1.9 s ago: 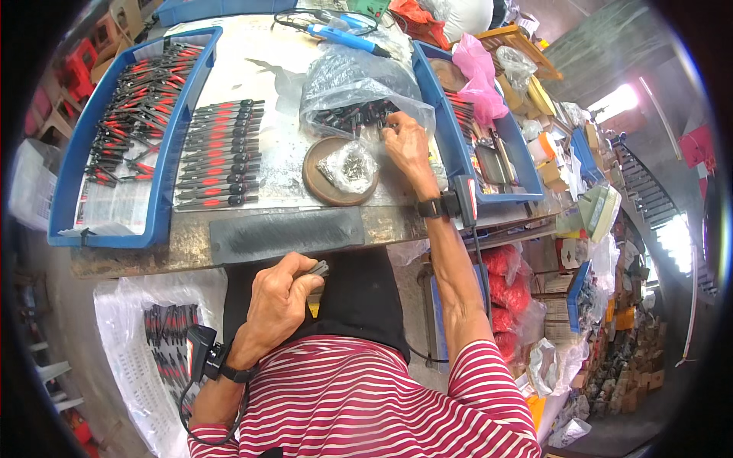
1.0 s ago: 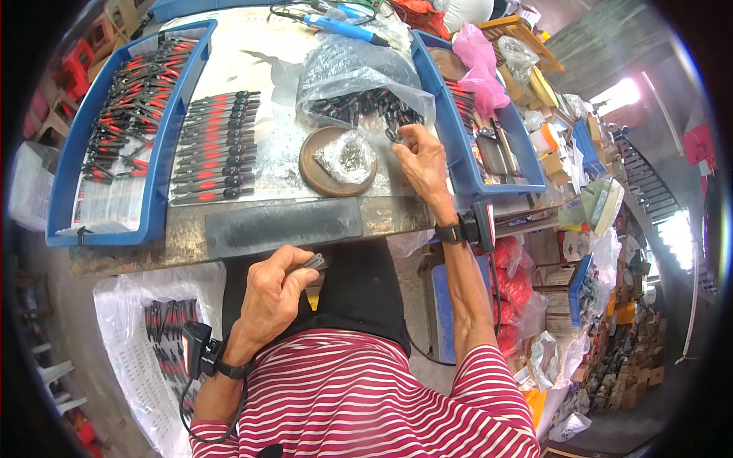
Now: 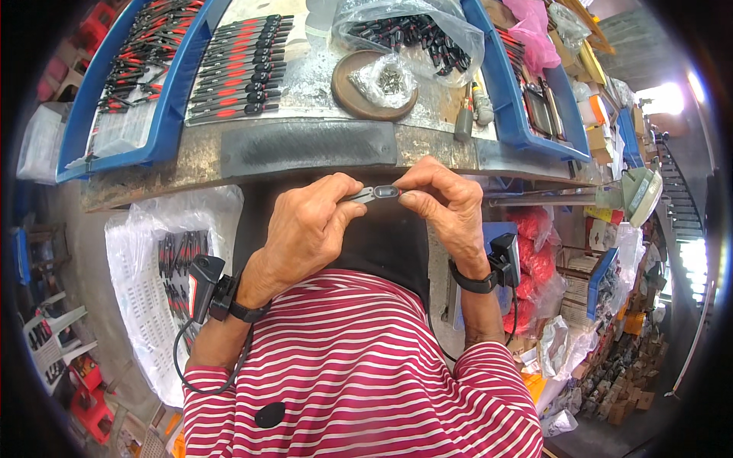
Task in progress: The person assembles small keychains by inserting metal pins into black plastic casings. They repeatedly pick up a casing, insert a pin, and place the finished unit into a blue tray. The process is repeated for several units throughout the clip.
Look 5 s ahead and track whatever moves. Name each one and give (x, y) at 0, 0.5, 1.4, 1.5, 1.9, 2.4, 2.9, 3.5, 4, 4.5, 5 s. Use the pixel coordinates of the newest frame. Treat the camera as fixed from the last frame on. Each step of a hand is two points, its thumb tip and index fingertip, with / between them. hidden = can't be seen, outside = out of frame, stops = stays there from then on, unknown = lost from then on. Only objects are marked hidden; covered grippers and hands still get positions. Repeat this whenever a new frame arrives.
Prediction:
grey and red compass-like tool body: (356, 197) (337, 229) (340, 302) (341, 302) (336, 297) (335, 305) hidden hidden hidden hidden hidden
black plastic casing with stem: (386, 192) (358, 226) (349, 299) (350, 299) (344, 294) (343, 302) (345, 305) (349, 295) (348, 293) (349, 297) (348, 306)
left hand: (358, 207)/(357, 191) (341, 239)/(341, 223) (341, 309)/(335, 297) (341, 309)/(336, 298) (335, 305)/(331, 294) (338, 311)/(332, 302) (337, 315)/(330, 310) (338, 306)/(342, 290) (334, 300)/(336, 290) (336, 304)/(334, 297) (334, 315)/(336, 303)
right hand: (401, 197)/(399, 189) (372, 233)/(373, 222) (354, 302)/(358, 298) (354, 303)/(358, 299) (351, 300)/(349, 288) (358, 307)/(359, 304) (365, 310)/(349, 300) (354, 300)/(352, 291) (354, 300)/(352, 292) (357, 301)/(351, 293) (358, 309)/(352, 301)

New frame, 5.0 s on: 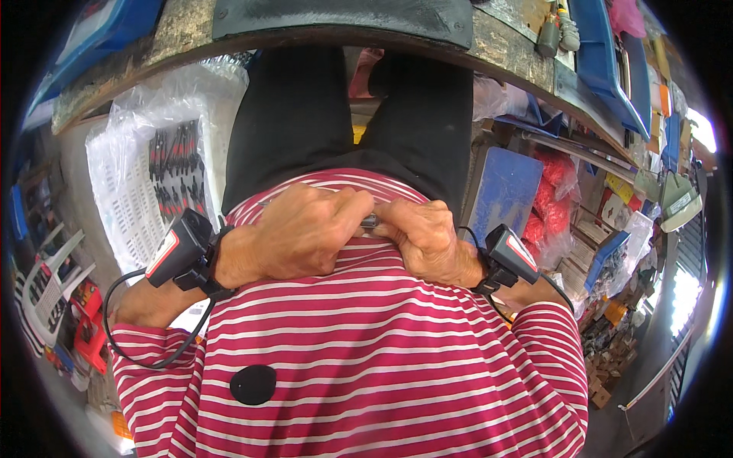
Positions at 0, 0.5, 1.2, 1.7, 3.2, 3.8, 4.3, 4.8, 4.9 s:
grey and red compass-like tool body: hidden hidden hidden (368, 147) hidden (388, 95) (356, 140) (351, 148) (347, 154)
black plastic casing with stem: (370, 222) (366, 223) (370, 215) (383, 145) (441, 65) (410, 96) (373, 139) (366, 148) (361, 153)
left hand: (351, 231)/(355, 217) (347, 232)/(352, 217) (349, 225)/(354, 211) (368, 158)/(372, 136) (408, 75)/(423, 45) (397, 111)/(401, 81) (363, 150)/(366, 131) (355, 156)/(356, 140) (351, 163)/(352, 147)
right hand: (382, 227)/(376, 216) (370, 228)/(378, 225) (372, 220)/(372, 211) (390, 155)/(386, 133) (433, 80)/(461, 52) (413, 113)/(431, 83) (381, 148)/(381, 130) (375, 155)/(374, 137) (368, 163)/(368, 144)

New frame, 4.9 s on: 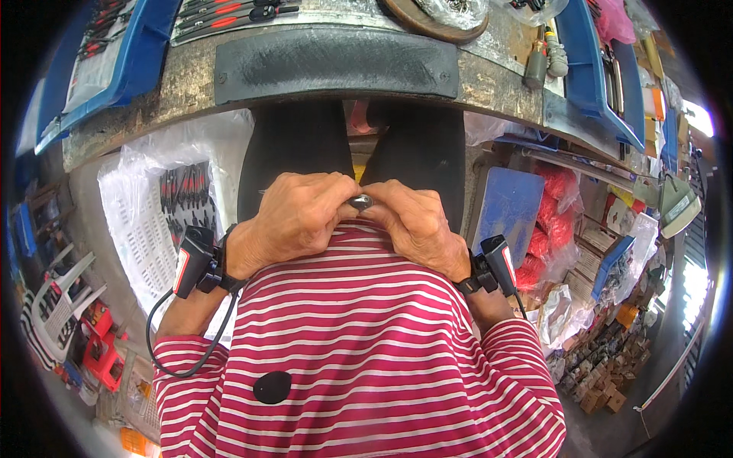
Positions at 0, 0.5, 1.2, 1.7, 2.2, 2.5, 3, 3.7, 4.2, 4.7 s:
grey and red compass-like tool body: (347, 203) (346, 207) (348, 216) hidden hidden hidden hidden (365, 183) (359, 117) (361, 105)
black plastic casing with stem: (360, 202) (360, 206) (361, 216) (362, 215) (360, 226) (357, 226) (361, 222) (380, 181) (390, 114) (391, 98)
left hand: (351, 210)/(351, 197) (355, 210)/(352, 200) (355, 226)/(355, 210) (355, 223)/(355, 209) (356, 233)/(350, 222) (354, 234)/(349, 222) (361, 232)/(354, 219) (372, 192)/(367, 178) (369, 128)/(369, 109) (373, 115)/(370, 98)
right hand: (367, 210)/(366, 193) (366, 211)/(369, 202) (364, 226)/(367, 212) (364, 225)/(364, 208) (367, 229)/(362, 218) (362, 230)/(362, 224) (365, 226)/(362, 219) (387, 194)/(389, 171) (471, 12)/(470, 7) (461, 17)/(460, 15)

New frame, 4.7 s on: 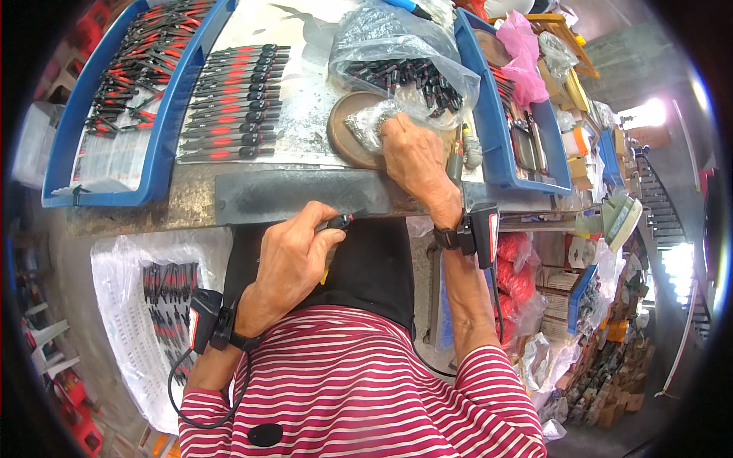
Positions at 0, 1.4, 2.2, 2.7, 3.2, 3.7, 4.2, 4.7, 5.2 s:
grey and red compass-like tool body: (322, 227) (331, 220) (335, 228) (342, 233) (347, 244) (331, 260) (336, 263) (331, 274) (332, 273)
black plastic casing with stem: (342, 220) (347, 209) (350, 220) (357, 225) (363, 237) (353, 251) stops
small metal pin: hidden (393, 163) (356, 221) (357, 227) hidden hidden hidden hidden (355, 253)
left hand: (331, 234)/(328, 221) (332, 224)/(332, 217) (338, 233)/(336, 219) (345, 238)/(343, 224) (345, 250)/(347, 236) (348, 260)/(348, 253) (349, 251)/(347, 256) stops
right hand: (392, 139)/(392, 137) (399, 161)/(397, 154) (360, 227)/(365, 222) (356, 236)/(366, 226) (361, 244)/(361, 231) (367, 244)/(357, 242) (360, 243)/(352, 245) (357, 245)/(352, 250) (361, 242)/(355, 250)

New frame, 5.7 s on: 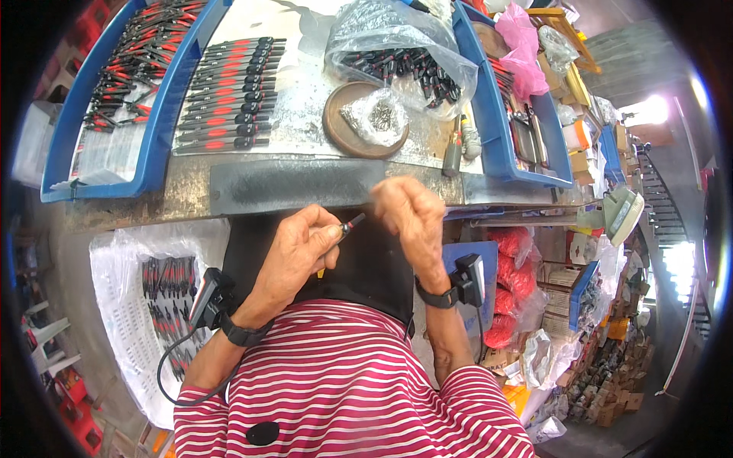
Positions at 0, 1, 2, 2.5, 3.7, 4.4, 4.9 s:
grey and red compass-like tool body: (331, 239) (321, 238) (323, 233) (322, 237) (325, 265) (321, 282) (318, 284)
black plastic casing with stem: (348, 226) (337, 227) (338, 223) (335, 228) (341, 256) (343, 265) (339, 266)
small metal fastener: hidden hidden (351, 224) (340, 226) (342, 255) (343, 263) (339, 263)
left hand: (341, 226)/(341, 234) (324, 239)/(331, 231) (324, 238)/(330, 232) (327, 239)/(332, 235) (340, 258)/(336, 262) (336, 262)/(329, 272) (335, 262)/(323, 273)
right hand: (387, 187)/(374, 194) (389, 121)/(390, 121) (357, 218)/(360, 205) (345, 227)/(353, 213) (349, 247)/(341, 251) (347, 251)/(343, 259) (345, 250)/(341, 260)

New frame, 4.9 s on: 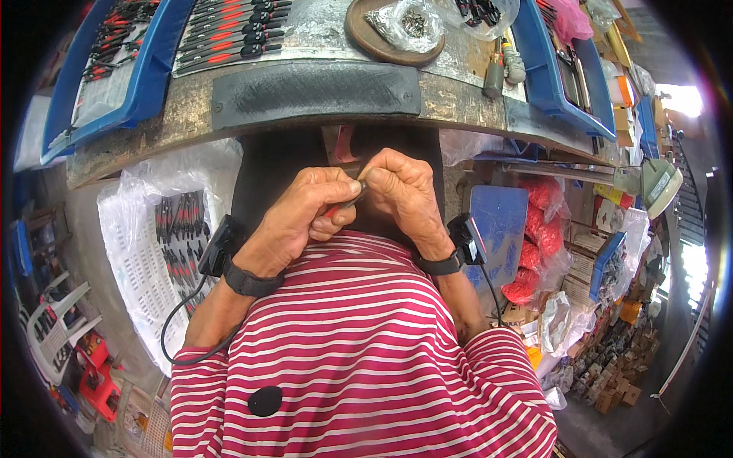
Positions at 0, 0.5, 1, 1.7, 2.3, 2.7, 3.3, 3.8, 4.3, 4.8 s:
grey and red compass-like tool body: (337, 207) (341, 196) (343, 194) (336, 231) (318, 233) (317, 233) (319, 238) (318, 228) (311, 208) (308, 167)
black plastic casing with stem: (362, 187) (360, 188) (357, 190) (347, 228) (347, 232) (346, 234) (352, 241) (351, 226) hidden hidden
small metal fastener: (363, 184) (363, 187) (362, 191) (353, 215) (348, 232) (348, 234) (352, 241) (351, 227) hidden hidden
left hand: (357, 182)/(343, 195) (354, 193)/(351, 198) (350, 203)/(348, 188) (346, 239)/(335, 228) (341, 241)/(337, 229) (339, 242)/(336, 228) (335, 248)/(339, 233) (335, 236)/(336, 224) (348, 219)/(347, 206) (340, 190)/(353, 159)
right hand: (370, 168)/(365, 181) (374, 175)/(362, 182) (373, 181)/(363, 183) (351, 233)/(353, 228) (354, 234)/(351, 235) (354, 228)/(349, 234) (358, 234)/(357, 244) (361, 219)/(348, 224) (363, 204)/(363, 210) (364, 185)/(363, 171)

